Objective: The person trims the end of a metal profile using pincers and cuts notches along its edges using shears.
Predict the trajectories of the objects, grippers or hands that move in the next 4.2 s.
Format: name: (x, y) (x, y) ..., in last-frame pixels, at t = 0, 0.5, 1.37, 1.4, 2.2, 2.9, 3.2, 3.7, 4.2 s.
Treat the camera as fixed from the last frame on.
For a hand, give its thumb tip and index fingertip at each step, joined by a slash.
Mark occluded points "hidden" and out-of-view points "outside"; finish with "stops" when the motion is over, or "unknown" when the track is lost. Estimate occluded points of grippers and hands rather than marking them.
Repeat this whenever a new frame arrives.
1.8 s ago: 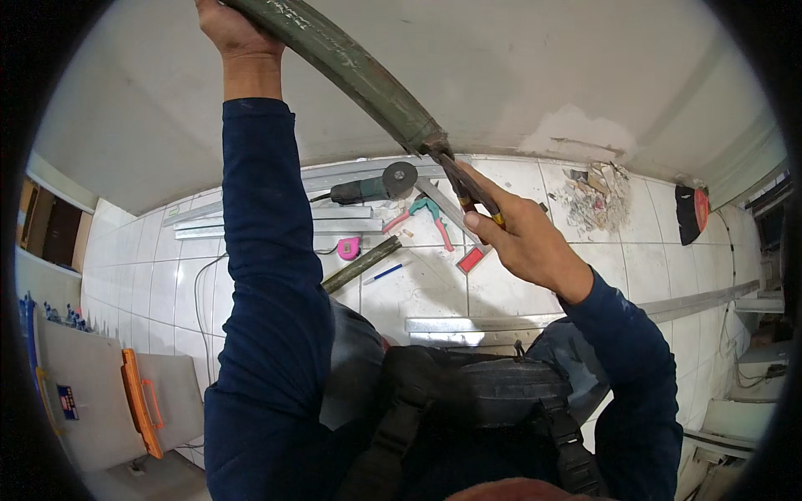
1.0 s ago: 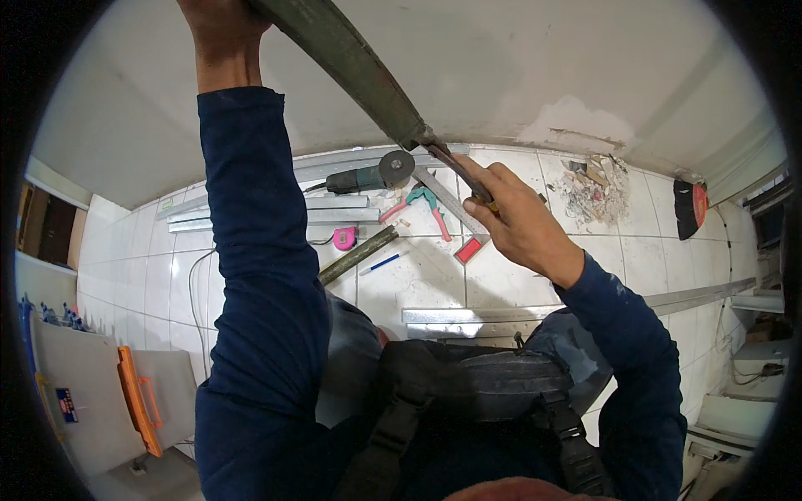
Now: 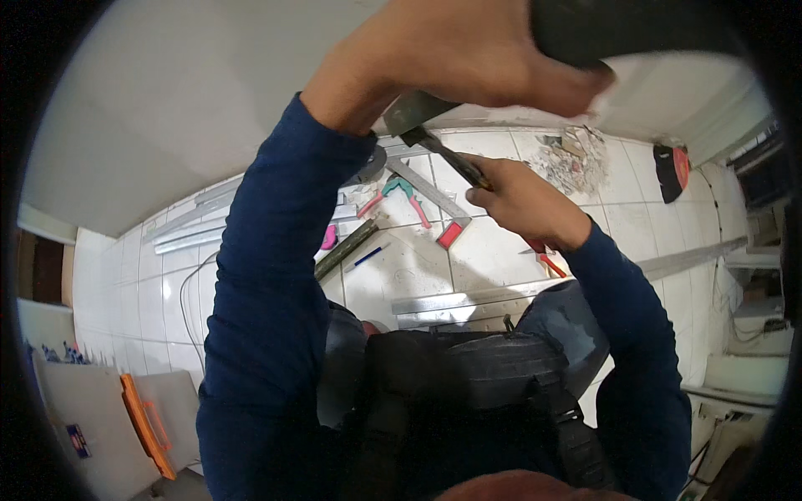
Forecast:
long green metal profile: (570, 28) (249, 35) (231, 37) (230, 37) (226, 33) (268, 25) (271, 24) (354, 22) (582, 34)
pincers with red and yellow handles: (469, 170) (443, 182) outside outside (441, 141) (440, 133) (447, 128) (453, 131) (475, 154)
left hand: (592, 100)/(614, 10) outside (179, 33)/(199, 26) (179, 32)/(199, 25) (155, 22)/(165, 20) outside unknown
right hand: (474, 196)/(457, 162) (444, 199)/(437, 186) (429, 31)/outside (422, 18)/outside (435, 155)/(422, 138) (436, 151)/(420, 107) (440, 145)/(427, 106) (451, 148)/(445, 125) (458, 159)/(464, 161)

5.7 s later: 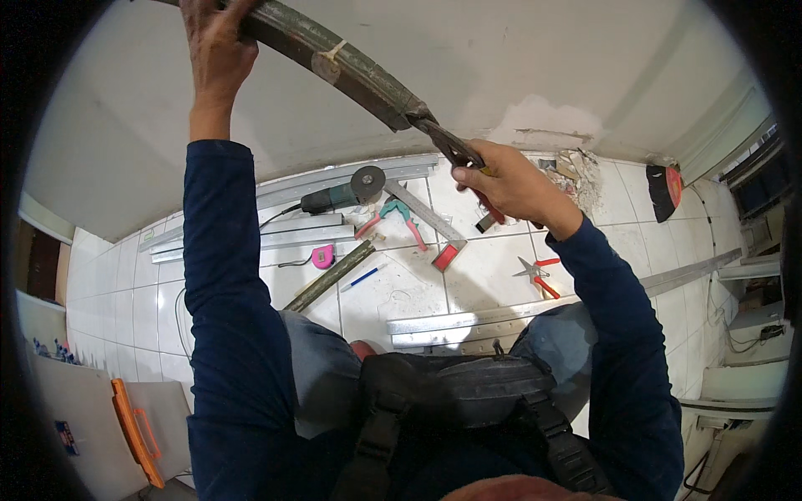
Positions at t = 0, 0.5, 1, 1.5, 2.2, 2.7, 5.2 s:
long green metal profile: (307, 44) (291, 53) (296, 53) (404, 92) (328, 105) (305, 111) hidden
pincers with red and yellow handles: (469, 163) (430, 170) (422, 167) (450, 168) (457, 185) (420, 194) (492, 269)
left hand: (245, 8)/outside outside outside outside unknown
right hand: (453, 178)/(450, 163) (432, 188)/(420, 151) (426, 185)/(415, 146) (456, 186)/(446, 159) (461, 185)/(460, 177) (436, 201)/(428, 193) (502, 284)/(492, 274)

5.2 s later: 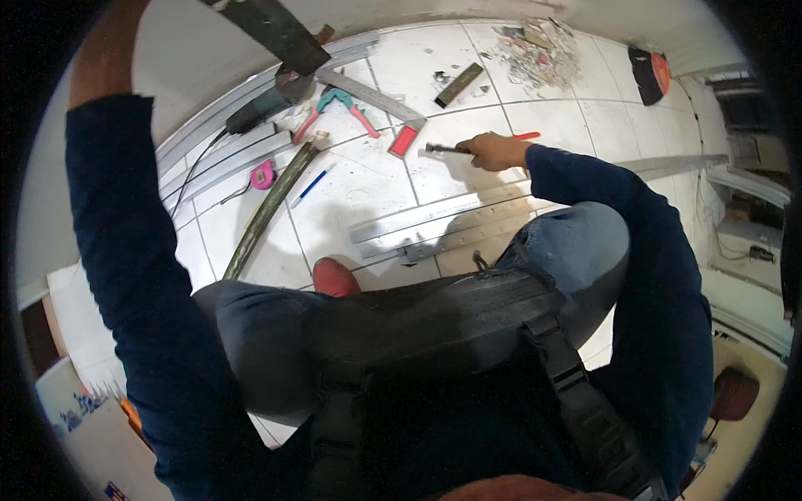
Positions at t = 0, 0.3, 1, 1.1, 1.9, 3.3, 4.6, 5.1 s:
pincers with red and yellow handles: (464, 150) (462, 187) stops
red-handled shears: (520, 138) (520, 138) (518, 110) (496, 27) hidden hidden hidden outside
right hand: (478, 165)/(464, 154) (474, 169)/(466, 154) (514, 133)/(514, 121) (489, 72)/(486, 59) outside outside outside outside

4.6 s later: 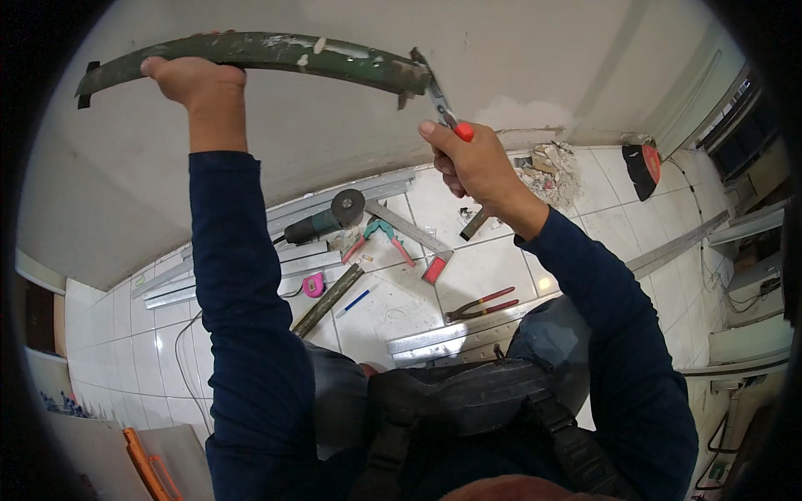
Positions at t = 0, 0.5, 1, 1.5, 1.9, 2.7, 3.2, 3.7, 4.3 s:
long green metal profile: (266, 50) (254, 52) (275, 53) (281, 39) (307, 22) (271, 41) (274, 50) (243, 57) (249, 51)
red-handled shears: (449, 116) (435, 125) (463, 52) outside outside (447, 7) (463, 39) (437, 54) (441, 52)
left hand: (144, 67)/(178, 33) (144, 38)/(165, 28) (203, 71)/(225, 64) (220, 64)/(242, 53) (250, 57)/(271, 46) (207, 65)/(228, 55) (201, 73)/(217, 70) (144, 75)/(164, 77) (148, 71)/(167, 71)
right hand: (422, 124)/(440, 156) (414, 144)/(436, 152) (439, 68)/(462, 45) outside outside (413, 28)/(419, 19) (448, 56)/(465, 39) (425, 73)/(445, 62) (432, 69)/(453, 65)

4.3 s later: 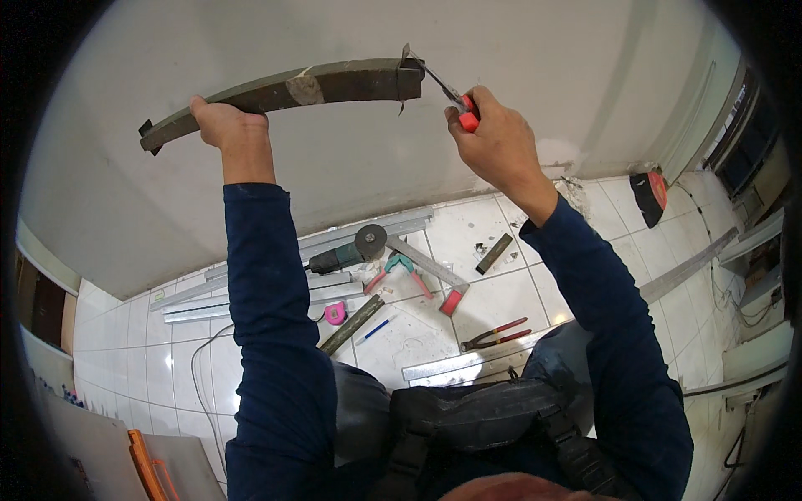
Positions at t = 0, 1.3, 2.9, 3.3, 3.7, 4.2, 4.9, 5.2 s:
long green metal profile: (286, 90) (237, 110) (254, 83) (274, 100) (282, 101) (283, 99) (276, 113) (272, 107)
red-handled shears: (456, 100) (452, 123) (475, 116) (469, 113) (453, 126) (449, 120) (428, 96) (423, 107)
left hand: (193, 96)/(209, 99) (141, 107)/(176, 74) (92, 153)/(154, 76) (177, 108)/(215, 89) (188, 102)/(229, 86) (189, 105)/(229, 85) (213, 110)/(236, 94) (212, 110)/(235, 92)
right hand: (449, 116)/(466, 112) (440, 145)/(446, 143) (465, 130)/(477, 121) (455, 133)/(463, 117) (442, 144)/(453, 130) (439, 141)/(454, 133) (408, 126)/(410, 104) (408, 128)/(415, 95)

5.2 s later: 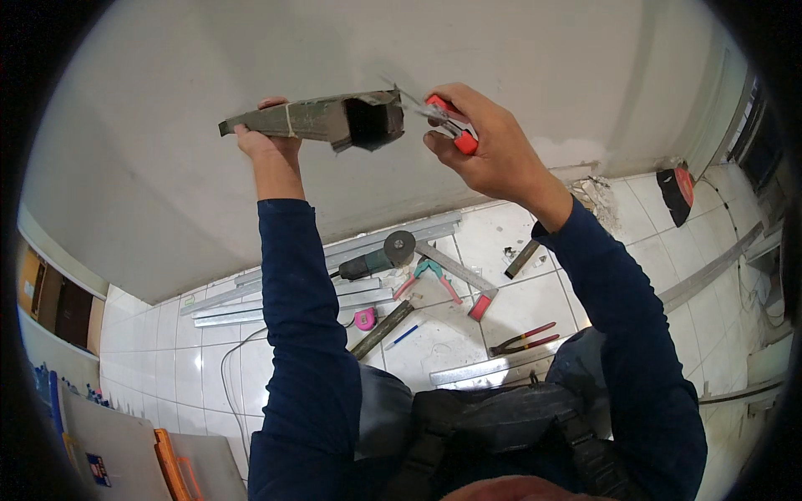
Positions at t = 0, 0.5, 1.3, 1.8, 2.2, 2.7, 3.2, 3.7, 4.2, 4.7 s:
long green metal profile: (294, 120) (307, 121) (263, 140) (278, 120) (287, 119) (298, 117) (305, 109) (300, 118) (325, 210) (342, 253)
red-handled shears: (442, 119) (441, 122) (465, 131) (447, 123) (449, 134) (449, 134) (445, 134) (455, 124) (408, 200) (507, 136)
left hand: (235, 125)/(257, 107) (247, 119)/(270, 103) (162, 160)/(186, 129) (201, 137)/(227, 118) (206, 127)/(233, 114) (226, 122)/(247, 118) (233, 119)/(252, 116) (241, 117)/(259, 113) (275, 179)/(295, 171) (310, 228)/(328, 220)
right hand: (428, 141)/(434, 107) (428, 144)/(436, 108) (451, 154)/(463, 160) (438, 133)/(452, 108) (435, 159)/(451, 160) (432, 156)/(438, 150) (433, 158)/(447, 172) (434, 151)/(429, 143) (415, 226)/(406, 220) (457, 160)/(469, 142)

